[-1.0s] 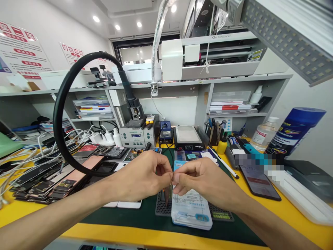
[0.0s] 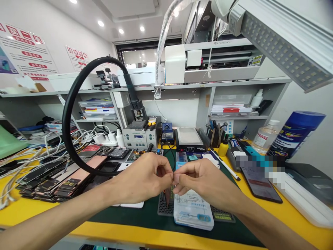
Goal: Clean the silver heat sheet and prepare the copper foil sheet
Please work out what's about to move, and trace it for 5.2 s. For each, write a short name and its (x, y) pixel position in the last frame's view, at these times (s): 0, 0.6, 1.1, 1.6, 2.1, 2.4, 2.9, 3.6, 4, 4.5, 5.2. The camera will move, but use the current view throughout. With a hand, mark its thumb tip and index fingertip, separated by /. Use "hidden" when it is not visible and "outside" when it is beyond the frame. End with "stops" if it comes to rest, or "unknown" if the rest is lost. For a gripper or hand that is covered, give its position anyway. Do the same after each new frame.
silver and copper foil sheet with flex cable: (168, 194) (164, 193) (183, 161) (188, 160) (187, 164) (185, 162) (183, 159) (184, 168) (185, 169) (185, 169) (180, 169)
left hand: (173, 177)/(170, 187) (168, 174)/(166, 183) (188, 150)/(186, 160) (185, 159)/(187, 167) (185, 159)/(183, 168) (184, 160)/(183, 167) (187, 159)/(186, 169) (187, 164)/(183, 175) (183, 166)/(179, 174) (184, 163)/(180, 172) (178, 165)/(179, 173)
right hand: (175, 177)/(172, 186) (170, 175)/(168, 183) (189, 152)/(182, 154) (191, 160)/(186, 165) (189, 159)/(186, 167) (188, 160)/(186, 167) (188, 160)/(189, 166) (189, 166)/(188, 172) (189, 169)/(188, 172) (188, 165)/(185, 169) (187, 167)/(186, 172)

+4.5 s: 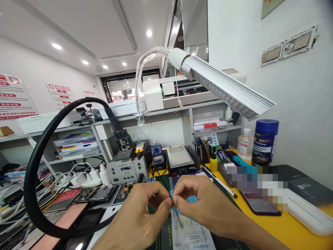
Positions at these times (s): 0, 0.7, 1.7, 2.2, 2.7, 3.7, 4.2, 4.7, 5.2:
silver and copper foil sheet with flex cable: (174, 207) (169, 208) (170, 214) (171, 214) (174, 215) (173, 219) (172, 214) (165, 192) (167, 193)
left hand: (173, 199)/(171, 212) (166, 204)/(169, 214) (168, 203)/(172, 216) (169, 202)/(172, 215) (170, 204)/(174, 214) (168, 210)/(170, 216) (167, 207)/(171, 213) (170, 203)/(171, 220) (172, 206)/(172, 221)
right hand: (177, 200)/(175, 207) (177, 203)/(176, 210) (175, 199)/(169, 212) (177, 198)/(176, 209) (178, 203)/(176, 214) (173, 208)/(172, 212) (172, 203)/(173, 210) (178, 202)/(172, 211) (183, 204)/(180, 213)

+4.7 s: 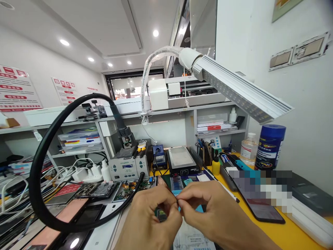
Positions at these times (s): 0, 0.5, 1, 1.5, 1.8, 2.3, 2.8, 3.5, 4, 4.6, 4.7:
silver and copper foil sheet with flex cable: (169, 192) (172, 194) (176, 204) (169, 191) (170, 195) (171, 194) (171, 196) (172, 193) (173, 191) (180, 217) (181, 213)
left hand: (175, 204)/(175, 221) (177, 207)/(177, 221) (176, 210)/(176, 224) (177, 199)/(173, 213) (177, 195)/(168, 225) (178, 203)/(176, 234) (177, 198)/(174, 225) (175, 206)/(178, 229) (173, 200)/(173, 224) (162, 187)/(159, 203) (164, 183)/(165, 195)
right hand: (182, 203)/(176, 212) (188, 205)/(185, 215) (183, 212)/(180, 216) (177, 200)/(174, 208) (178, 204)/(173, 213) (179, 212)/(179, 215) (177, 201)/(173, 214) (178, 203)/(179, 215) (175, 191)/(176, 212) (178, 195)/(174, 189) (180, 189)/(177, 185)

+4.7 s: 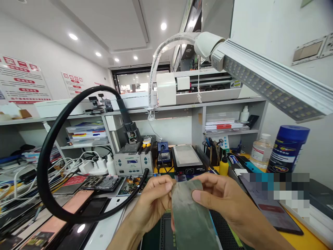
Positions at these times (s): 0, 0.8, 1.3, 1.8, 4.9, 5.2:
silver and copper foil sheet with flex cable: (191, 217) (182, 215) (182, 219) (182, 223) (186, 193) (182, 195)
left hand: (172, 183)/(173, 196) (170, 185)/(172, 180) (175, 187)/(175, 186) (179, 193)/(181, 193) unknown
right hand: (190, 191)/(186, 186) (188, 193)/(189, 189) (192, 205)/(184, 184) (194, 211)/(181, 188) (184, 203)/(184, 215) (178, 200)/(179, 214)

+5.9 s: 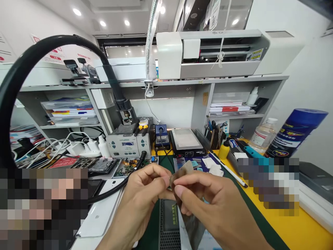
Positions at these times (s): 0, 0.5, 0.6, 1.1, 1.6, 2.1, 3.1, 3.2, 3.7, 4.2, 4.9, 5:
silver and copper foil sheet with flex cable: (187, 205) (188, 205) (189, 205) (201, 187) (203, 178) (199, 185) (199, 171) (198, 173) (193, 182) (189, 174) (191, 155) (191, 155)
left hand: (170, 176)/(168, 182) (170, 187)/(167, 189) (171, 186)/(168, 188) (188, 173)/(186, 180) (191, 177)/(197, 184) (188, 179)/(193, 187) (183, 190)/(199, 196) (183, 191)/(197, 196) (185, 183)/(191, 187) (187, 185)/(184, 165) (169, 187)/(187, 189) (169, 188)/(188, 190)
right hand: (174, 186)/(171, 188) (175, 193)/(173, 199) (176, 192)/(173, 197) (190, 178)/(187, 184) (197, 178)/(194, 185) (194, 181)/(193, 189) (195, 184)/(195, 194) (196, 184)/(195, 195) (195, 184)/(194, 195) (191, 182)/(193, 184) (215, 179)/(204, 179) (216, 181)/(206, 182)

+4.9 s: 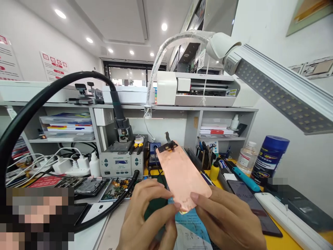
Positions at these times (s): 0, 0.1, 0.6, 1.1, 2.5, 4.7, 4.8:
silver and copper foil sheet with flex cable: (182, 176) (182, 176) (182, 178) (167, 191) (160, 176) (167, 182) (167, 183)
left hand: (162, 209)/(178, 209) (162, 210)/(179, 210) (169, 213)/(178, 210) (166, 189)/(180, 206) (165, 198)/(175, 212) (175, 204)/(180, 212) (171, 202)/(178, 214)
right hand: (202, 200)/(193, 199) (203, 201)/(194, 201) (205, 197)/(197, 196) (186, 200)/(183, 196) (179, 211)/(175, 203) (181, 210)/(177, 201) (182, 208)/(177, 200)

